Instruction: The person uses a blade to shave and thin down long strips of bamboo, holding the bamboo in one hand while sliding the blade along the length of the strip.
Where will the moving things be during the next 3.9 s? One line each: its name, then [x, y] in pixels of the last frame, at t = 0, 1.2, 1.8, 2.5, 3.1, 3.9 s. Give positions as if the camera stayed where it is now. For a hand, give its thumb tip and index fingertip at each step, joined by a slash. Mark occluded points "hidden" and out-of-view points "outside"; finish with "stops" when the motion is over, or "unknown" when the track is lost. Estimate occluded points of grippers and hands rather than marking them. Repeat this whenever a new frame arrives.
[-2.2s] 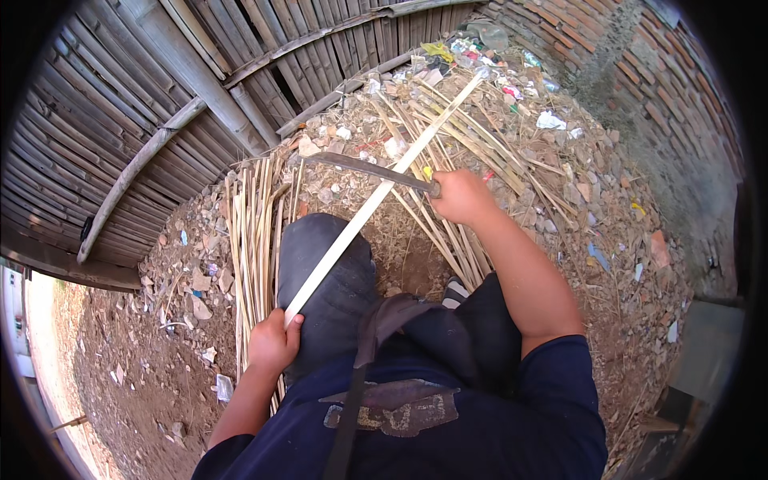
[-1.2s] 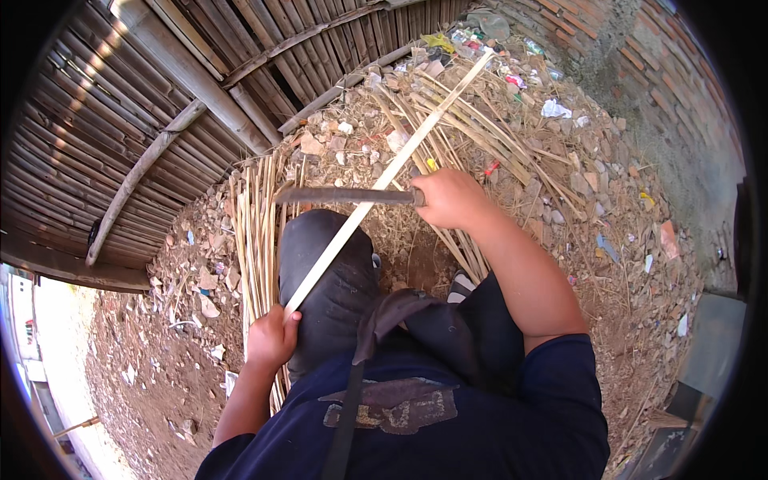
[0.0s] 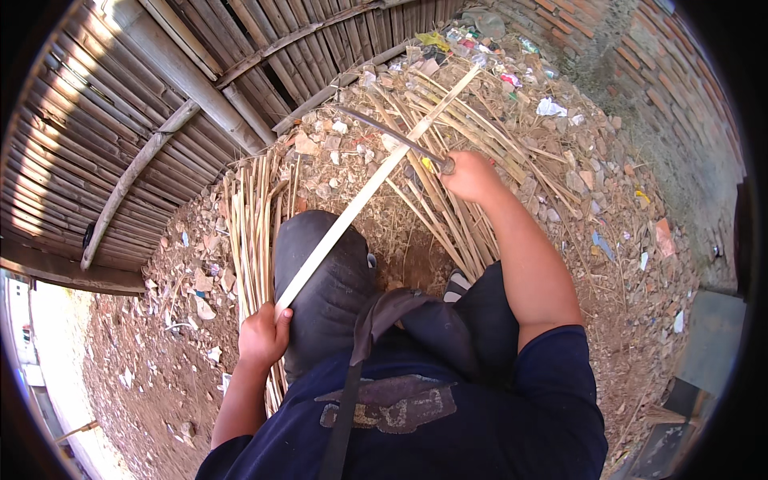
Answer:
long pale bamboo strip: [377, 180] [384, 182] [383, 186] [386, 175] [387, 168] [393, 187]
machete with wooden handle: [396, 136] [397, 148] [413, 136] [363, 198] [374, 181] [388, 160]
right hand: [446, 176]/[448, 173] [445, 187]/[450, 180] [451, 174]/[456, 162] [427, 196]/[427, 185] [438, 187]/[435, 179] [447, 186]/[445, 176]

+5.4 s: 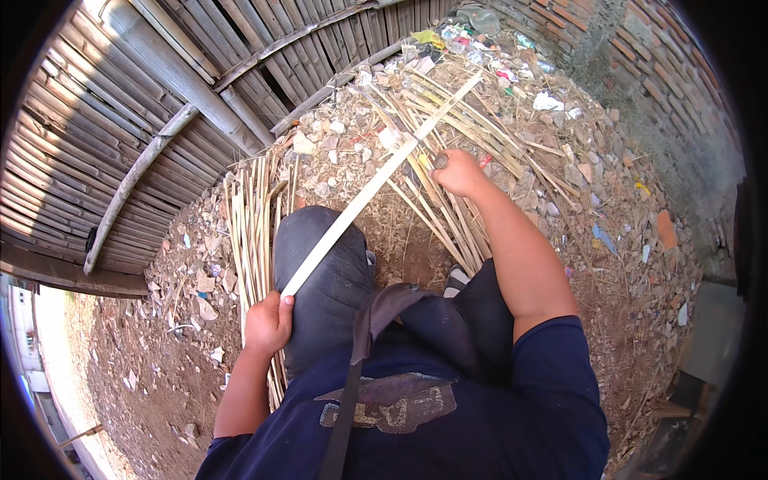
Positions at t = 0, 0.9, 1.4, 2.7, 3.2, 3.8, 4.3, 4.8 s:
long pale bamboo strip: [382, 178] [381, 185] [357, 190] [366, 197] [360, 189] [368, 197] stops
machete with wooden handle: [414, 138] [372, 178] [411, 118] [416, 117] [450, 103] [465, 95] [466, 86] [416, 107]
left hand: [289, 297]/[279, 311] [284, 320]/[274, 334] [268, 341]/[264, 352] [261, 336]/[252, 343] [253, 337]/[246, 346] [255, 341]/[247, 348] [257, 337]/[248, 334] [257, 329]/[248, 324]
right hand: [435, 174]/[438, 166] [436, 186]/[435, 177] [447, 162]/[450, 153] [451, 161]/[456, 144] [471, 152]/[474, 145] [473, 145]/[482, 142] [472, 143]/[483, 140] [449, 161]/[457, 145]

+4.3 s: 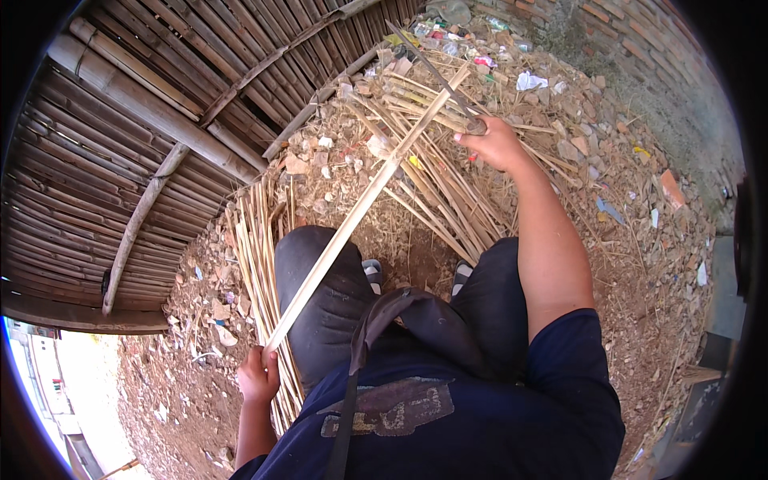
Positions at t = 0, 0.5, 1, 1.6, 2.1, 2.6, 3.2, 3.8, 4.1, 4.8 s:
long pale bamboo strip: [366, 200] [367, 204] [337, 192] [346, 196] [355, 199] [351, 199] [356, 200] [349, 197] [354, 198] [363, 199]
machete with wooden handle: [442, 82] [393, 111] [377, 138] [351, 189] [340, 208] [354, 161] [346, 173] [336, 180] [353, 156] [372, 138]
left hand: [272, 354]/[263, 352] [270, 346]/[261, 343] [279, 342]/[290, 351] [296, 346]/[288, 357] [300, 341]/[295, 355] [294, 338]/[291, 356] [297, 341]/[290, 358] [290, 344]/[289, 363] [294, 338]/[290, 355] [293, 338]/[288, 352]
right hand: [456, 138]/[468, 133] [433, 160]/[441, 142] [426, 175]/[433, 162] [406, 202]/[408, 187] [401, 216]/[396, 200] [405, 189]/[409, 182] [408, 201]/[409, 197] [402, 197]/[403, 189] [412, 186]/[414, 182] [425, 173]/[426, 163]

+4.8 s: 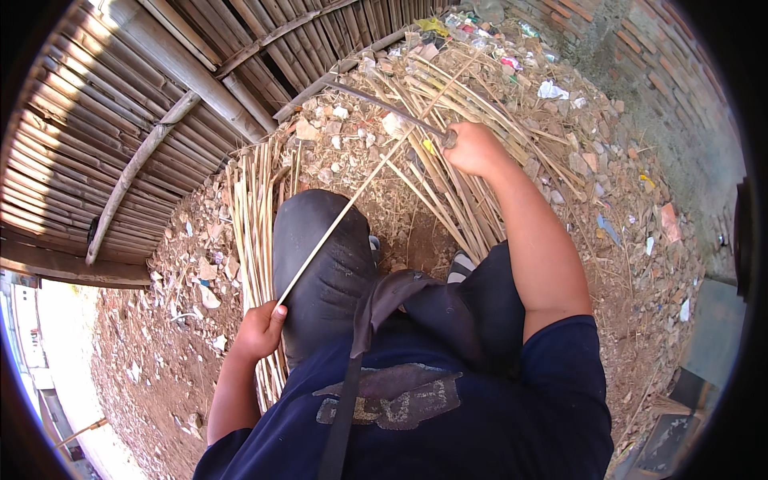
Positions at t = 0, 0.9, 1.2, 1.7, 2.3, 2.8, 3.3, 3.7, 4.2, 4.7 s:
machete with wooden handle: [396, 112] [397, 127] [392, 132] [391, 113] [351, 182] [408, 98] [418, 102] [420, 103] [395, 114] [398, 123]
left hand: [286, 307]/[277, 322] [281, 304]/[278, 326] [282, 302]/[278, 327] [284, 301]/[281, 324] [285, 303]/[281, 323] [288, 303]/[280, 318] [282, 295]/[276, 317] [284, 296]/[276, 317] [297, 316]/[274, 322] [295, 322]/[270, 322]
right hand: [444, 155]/[445, 145] [454, 161]/[461, 141] [463, 159]/[470, 146] [450, 150]/[455, 144] [426, 174]/[430, 173] [452, 148]/[454, 146] [456, 147]/[459, 145] [457, 155]/[460, 152] [448, 157]/[447, 154] [450, 159]/[452, 154]

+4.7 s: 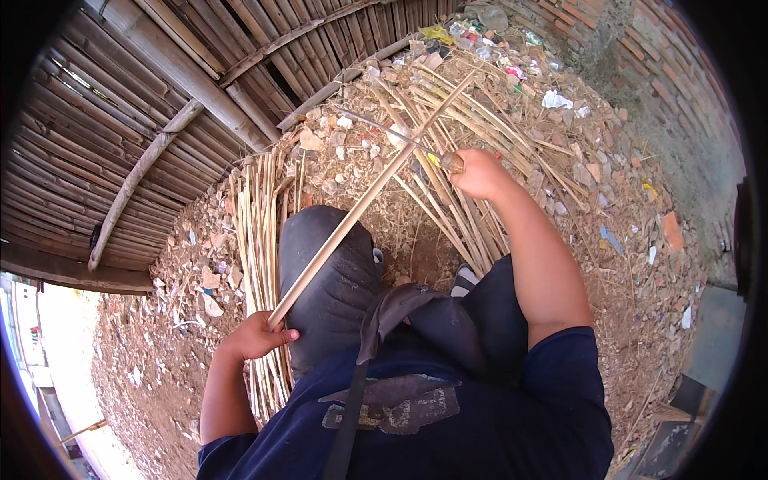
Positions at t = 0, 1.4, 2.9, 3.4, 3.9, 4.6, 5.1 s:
long pale bamboo strip: [372, 193] [380, 182] [365, 184] [371, 186] [365, 186] [374, 174] [379, 188]
machete with wooden handle: [404, 138] [411, 124] [336, 214] [340, 190] [347, 178] [347, 186] [400, 133]
left hand: [299, 336]/[274, 336] [299, 335]/[271, 334] [295, 319]/[288, 335] [296, 314]/[287, 328] [294, 316]/[286, 331] [294, 313]/[285, 326] [293, 309]/[282, 321]
right hand: [456, 175]/[458, 169] [466, 167]/[464, 153] [417, 214]/[414, 203] [412, 208]/[412, 197] [418, 203]/[416, 193] [428, 194]/[429, 186] [444, 174]/[443, 169]

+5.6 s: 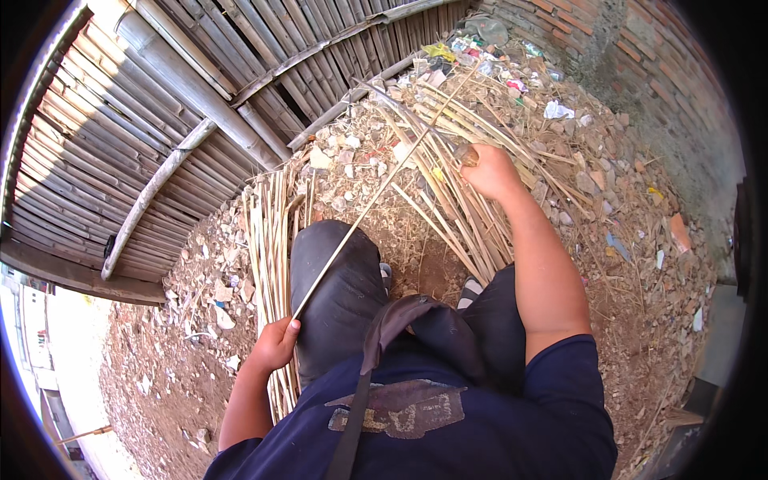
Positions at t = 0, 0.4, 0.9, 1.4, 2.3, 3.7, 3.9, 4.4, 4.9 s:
long pale bamboo strip: [382, 190] [380, 177] [369, 174] [374, 182] [377, 187] [383, 195] [388, 193] [383, 189] [372, 184]
machete with wooden handle: [418, 122] [437, 92] [407, 133] [360, 190] [354, 201] [402, 149] [355, 221] [388, 147] [371, 174]
right hand: [464, 171]/[468, 163] [467, 164]/[475, 153] [453, 180]/[457, 165] [437, 209]/[435, 198] [425, 219]/[422, 207] [451, 188]/[448, 180] [427, 218]/[426, 210] [428, 196]/[430, 186] [410, 211]/[420, 198]

